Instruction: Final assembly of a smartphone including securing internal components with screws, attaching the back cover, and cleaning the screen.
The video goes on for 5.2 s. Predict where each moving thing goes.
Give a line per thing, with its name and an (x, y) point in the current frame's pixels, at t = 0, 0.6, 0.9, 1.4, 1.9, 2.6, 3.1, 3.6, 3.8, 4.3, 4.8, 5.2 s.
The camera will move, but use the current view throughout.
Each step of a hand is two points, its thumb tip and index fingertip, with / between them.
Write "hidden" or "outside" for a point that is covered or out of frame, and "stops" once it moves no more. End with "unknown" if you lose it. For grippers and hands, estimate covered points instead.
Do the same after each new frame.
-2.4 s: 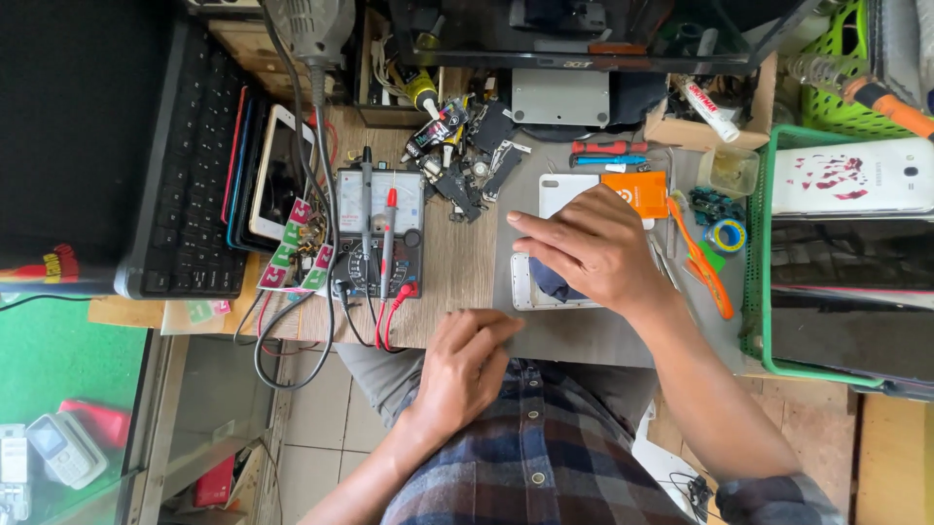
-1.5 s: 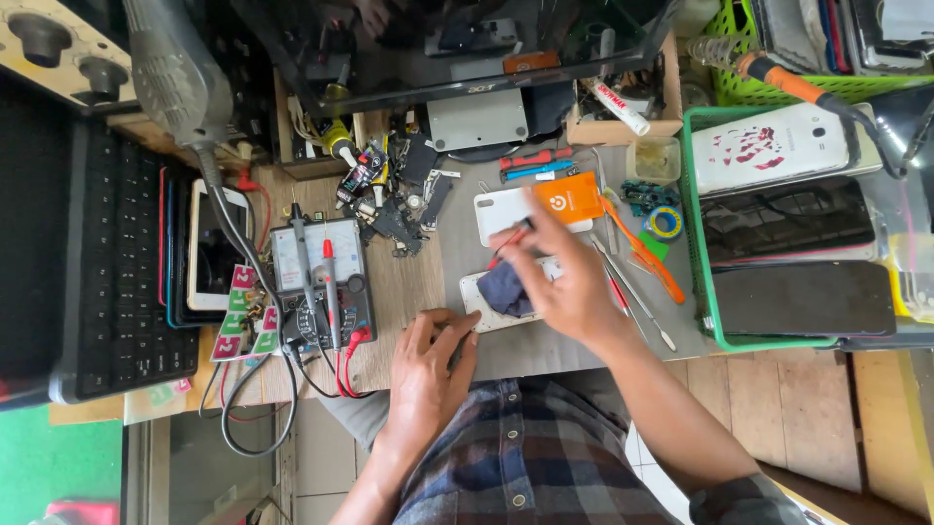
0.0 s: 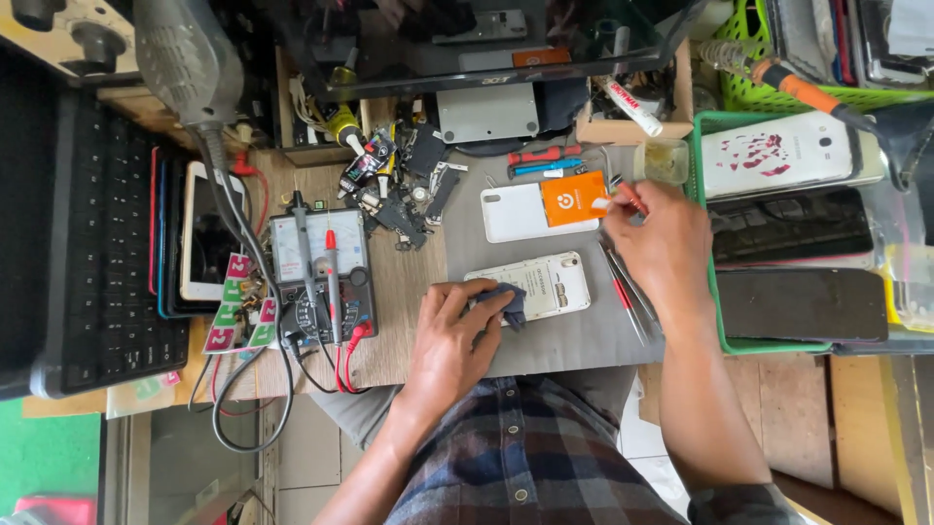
white smartphone: (528, 289) (528, 289) (528, 289) (528, 289) (528, 289) (528, 289) (528, 289) (528, 289) (528, 289) (532, 287) (520, 257) (439, 269)
white phone back cover: (539, 210) (539, 210) (539, 210) (539, 210) (532, 206) (534, 185) (525, 195) (523, 211) stops
orange phone battery: (574, 198) (574, 199) (598, 176) (619, 252) stops
dark blue cloth: (505, 303) (503, 307) (501, 306) (501, 305) (498, 305) (498, 309) (498, 307) (458, 284) (469, 280) stops
orange precision screwdriver: (630, 197) (583, 184) (626, 169) (630, 225) (543, 217) (569, 192) (556, 202) (549, 246) (589, 221) (620, 294) (608, 300) (592, 306)
left hand: (491, 314)/(514, 297) (492, 321)/(509, 300) (494, 320)/(508, 300) (501, 315)/(509, 299) (493, 314)/(508, 296) (492, 317)/(508, 300) (488, 317)/(508, 300) (437, 298)/(458, 281) (464, 296)/(487, 276) (544, 309)/(529, 256) (532, 246)/(507, 246) (425, 247)/(423, 212)
right hand: (611, 203)/(624, 209) (583, 223)/(577, 169) (613, 183)/(615, 173) (630, 241)/(640, 241) (547, 246)/(533, 217) (560, 188)/(558, 191) (555, 191)/(534, 194) (546, 242)/(541, 244) (569, 233)/(567, 206) (619, 310)/(609, 288) (600, 311)/(594, 281) (584, 274)/(579, 258)

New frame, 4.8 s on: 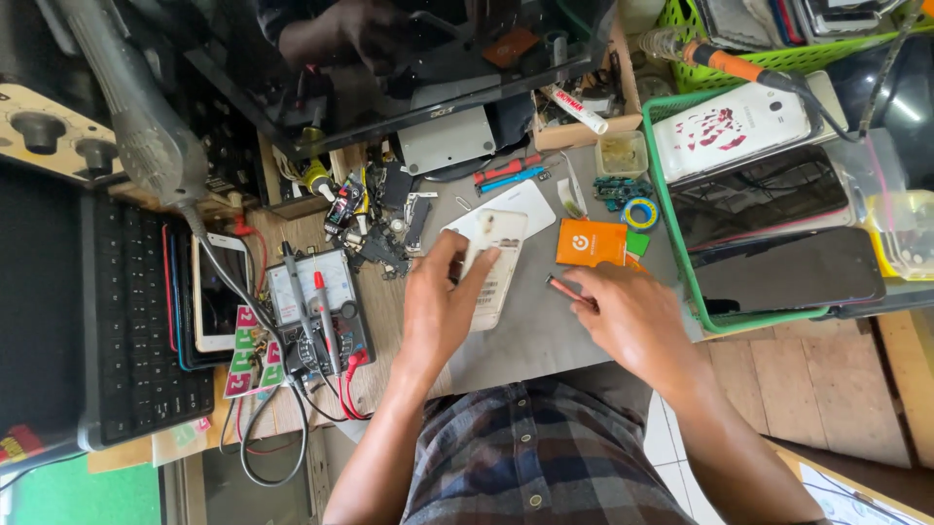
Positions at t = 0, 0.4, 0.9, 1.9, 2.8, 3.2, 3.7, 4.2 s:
white smartphone: (489, 268) (409, 291) (451, 331) (432, 334) (423, 336) (426, 340) (425, 341) (429, 334)
white phone back cover: (506, 213) (506, 213) (506, 213) (506, 213) (494, 227) (490, 227) (494, 218) (458, 297)
orange phone battery: (591, 244) (591, 244) (581, 245) (495, 295) (460, 340) stops
orange precision screwdriver: (575, 296) (551, 300) stops
left hand: (496, 257)/(475, 260) (387, 274)/(387, 242) (416, 308)/(452, 286) (338, 339)/(433, 272) (363, 318)/(422, 273) (377, 313)/(442, 281) (379, 324)/(427, 285) (351, 337)/(435, 278)
right hand: (579, 308)/(569, 279) (557, 275)/(552, 260) (590, 272)/(580, 235) (507, 318)/(505, 238) (515, 259)/(503, 228) (521, 256)/(491, 231) (533, 214)/(511, 212) (501, 307)/(485, 290)

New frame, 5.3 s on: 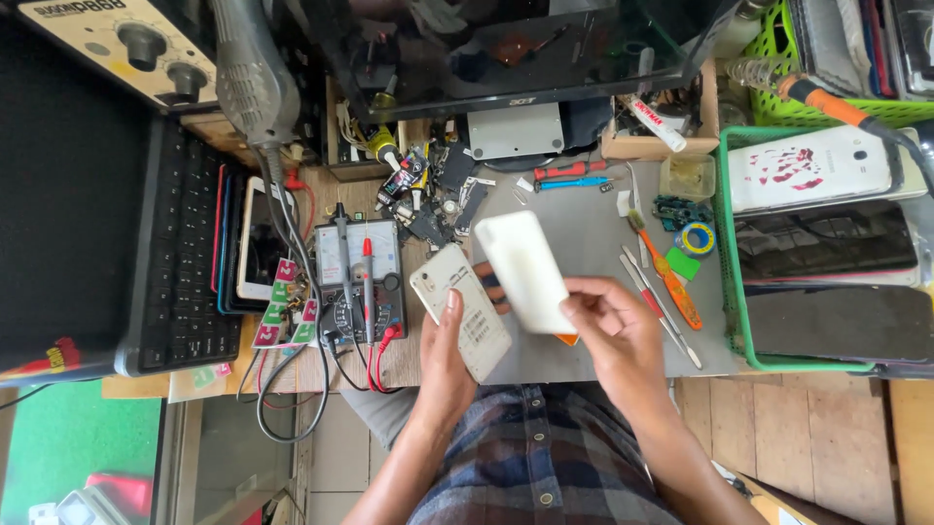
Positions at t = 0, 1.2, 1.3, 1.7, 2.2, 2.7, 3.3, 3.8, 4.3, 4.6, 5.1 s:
white smartphone: (461, 312) (459, 313) (473, 313) (507, 330) (510, 331) (507, 336) (513, 345) (468, 325) (469, 329) (469, 322) (489, 326)
white phone back cover: (527, 273) (561, 246) (561, 246) (561, 246) (561, 246) (561, 246) (561, 246) (570, 245) (590, 211) (584, 197) (500, 317)
orange phone battery: (568, 337) (564, 314) (543, 327) (518, 343) (506, 345) (504, 349) (513, 354) (475, 333) (470, 339) (464, 329) hidden
left hand: (449, 293)/(469, 274) (384, 310)/(467, 254) (397, 310)/(485, 256) (433, 346)/(523, 272) (527, 334)/(529, 274) (523, 338)/(527, 282) (519, 339)/(543, 288) (464, 315)/(477, 269) (450, 316)/(479, 275) (413, 307)/(480, 264) (412, 315)/(522, 282)
right hand: (563, 306)/(558, 285) (567, 356)/(598, 304) (550, 368)/(576, 316) (530, 376)/(555, 322) (522, 383)/(548, 329) (536, 384)/(538, 348) (535, 387)/(566, 351) (612, 281)/(593, 255) (631, 229)/(632, 231) (617, 239)/(618, 227) (533, 349)/(527, 312)

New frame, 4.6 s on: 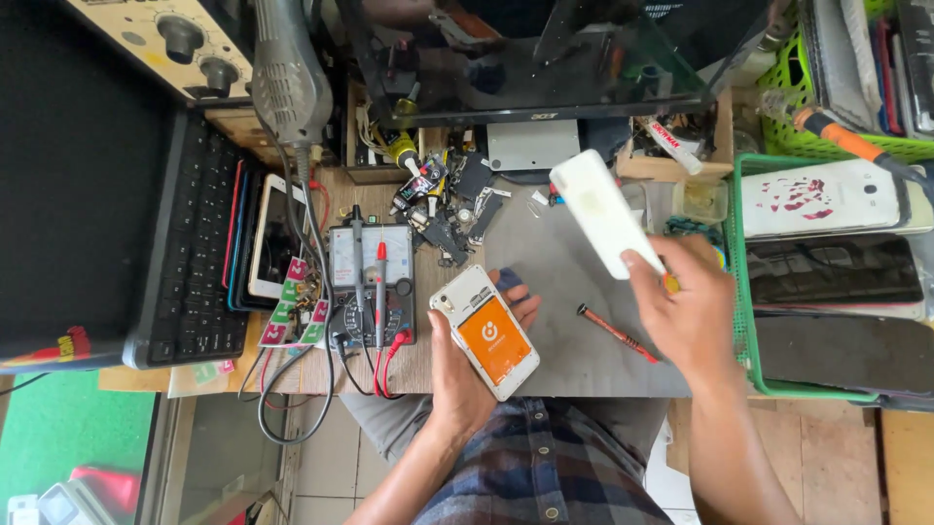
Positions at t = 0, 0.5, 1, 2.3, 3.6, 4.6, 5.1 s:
white smartphone: (485, 332) (503, 338) (513, 338) (576, 417) (536, 370) (560, 335) (572, 351)
white phone back cover: (606, 214) (515, 329) (510, 341) (584, 413) (542, 369) (563, 334) (572, 351)
left hand: (431, 315)/(497, 275) (428, 322)/(538, 295) (508, 326)/(542, 307) (573, 445)/(545, 447) (541, 368)/(525, 407) (565, 404)/(565, 413) (564, 424)/(565, 424)
right hand: (635, 258)/(636, 246) (546, 363)/(540, 326) (539, 372)/(538, 339) (574, 439)/(581, 399) (558, 403)/(586, 427) (566, 392)/(578, 417) (588, 382)/(614, 410)

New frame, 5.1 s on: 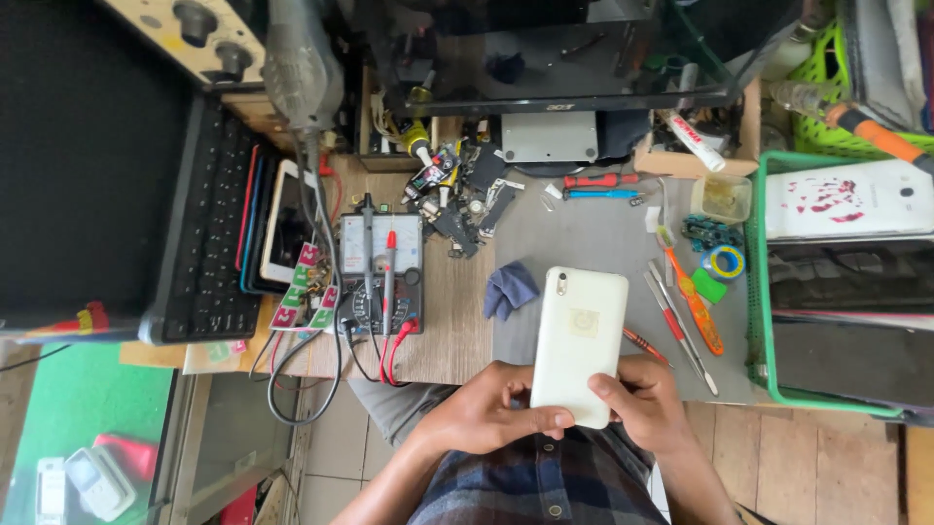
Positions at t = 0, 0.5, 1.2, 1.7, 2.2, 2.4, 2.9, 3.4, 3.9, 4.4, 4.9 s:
white smartphone: (579, 347) (473, 340) (402, 327) (448, 330) (510, 354) (516, 364) (517, 359) (519, 355) (520, 357) (511, 357) (512, 350)
white phone back cover: (579, 347) (477, 339) hidden hidden hidden hidden hidden hidden hidden hidden hidden
dark blue cloth: (509, 290) (509, 290) (509, 290) (555, 279) (519, 313) (512, 324) (485, 396) (482, 406) (507, 342) (556, 315) (543, 313)
left hand: (567, 420)/(568, 421) (492, 389)/(474, 349) (417, 349)/(424, 301) (402, 296)/(479, 290) (482, 313)/(537, 324) (494, 322)/(544, 345) (493, 324)/(544, 342) (491, 311)/(570, 350) (489, 313)/(532, 348) (481, 309)/(551, 314) (482, 302)/(553, 306)
right hand: (594, 379)/(620, 409) (479, 420)/(490, 410) (517, 387)/(526, 394) (547, 274)/(565, 248) (531, 334)/(515, 319) (519, 347)/(500, 334) (500, 424)/(476, 408) (490, 439)/(475, 424) (512, 376)/(493, 359) (574, 332)/(560, 316) (552, 328)/(540, 309)

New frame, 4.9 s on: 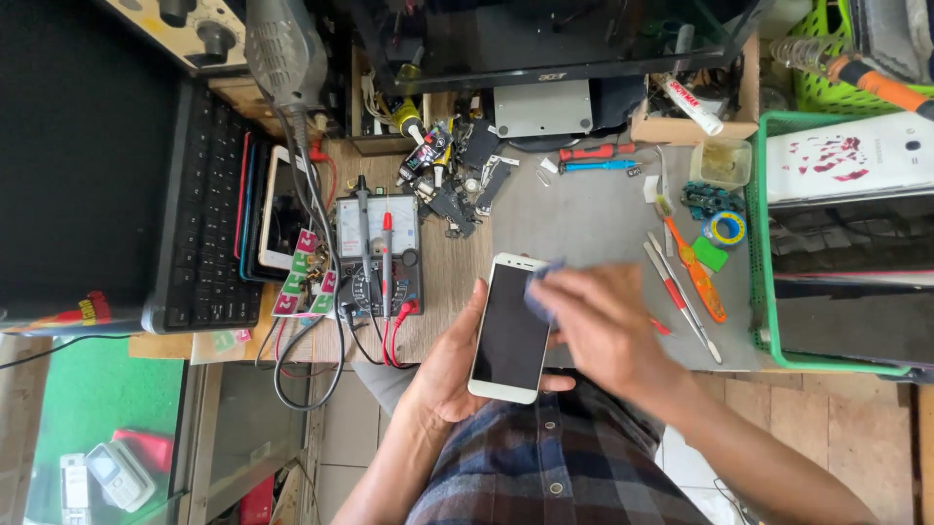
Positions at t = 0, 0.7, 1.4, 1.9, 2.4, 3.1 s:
white smartphone: (512, 328) (508, 322) (513, 325) (518, 334) (524, 350) (515, 347)
dark blue cloth: (543, 290) (486, 342) (494, 343) (500, 329) (528, 278) (544, 311)
left hand: (480, 281)/(552, 283) (478, 279)/(546, 292) (485, 283)/(537, 305) (490, 290)/(536, 313) (496, 297)/(564, 304) (487, 301)/(550, 310)
right hand: (552, 305)/(539, 285) (498, 377)/(477, 360) (525, 353)/(487, 362) (522, 357)/(490, 356) (544, 283)/(521, 281) (543, 348)/(536, 321)

